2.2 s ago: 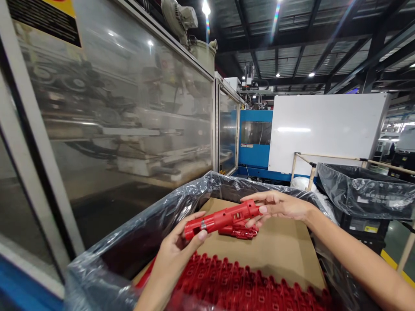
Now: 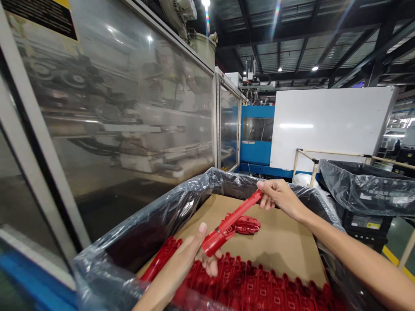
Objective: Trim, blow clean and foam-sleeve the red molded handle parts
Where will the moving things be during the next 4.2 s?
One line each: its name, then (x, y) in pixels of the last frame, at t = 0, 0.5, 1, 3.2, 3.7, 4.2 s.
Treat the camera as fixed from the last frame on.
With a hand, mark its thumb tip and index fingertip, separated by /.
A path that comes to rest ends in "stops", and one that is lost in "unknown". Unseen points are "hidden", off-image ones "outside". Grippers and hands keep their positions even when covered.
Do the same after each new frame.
red molded handle part: (232, 221) (234, 228) (236, 230) (229, 251) stops
left hand: (212, 224)/(223, 254) (196, 215)/(201, 222) (195, 217)/(197, 223) (226, 299)/(225, 304) unknown
right hand: (256, 181)/(260, 200) (249, 199)/(252, 209) (247, 218)/(247, 222) (183, 238)/(186, 233) unknown

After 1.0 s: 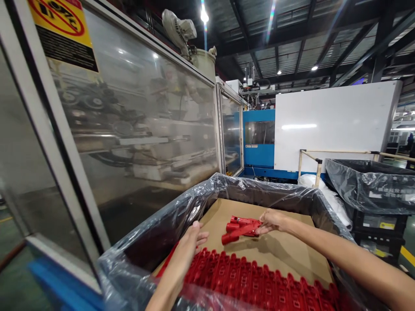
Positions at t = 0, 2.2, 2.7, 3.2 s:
red molded handle part: (241, 232) (233, 250) stops
red molded handle part: (167, 261) hidden hidden (172, 252)
left hand: (202, 219)/(204, 225) (231, 293)/(231, 299) unknown
right hand: (251, 220)/(252, 224) (191, 239)/(194, 234) unknown

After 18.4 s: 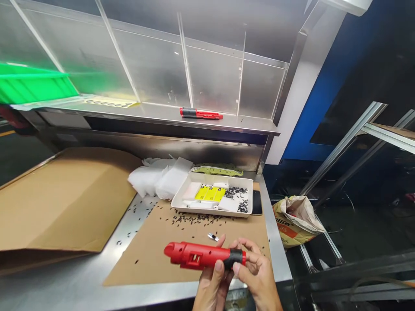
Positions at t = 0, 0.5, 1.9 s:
red handle with black band: (205, 257) (185, 233) (191, 204)
left hand: (219, 257)/(221, 238) (196, 233)/(203, 221) (193, 202)/(198, 201)
right hand: (236, 265)/(230, 259) (206, 237)/(204, 234) (206, 219)/(207, 207)

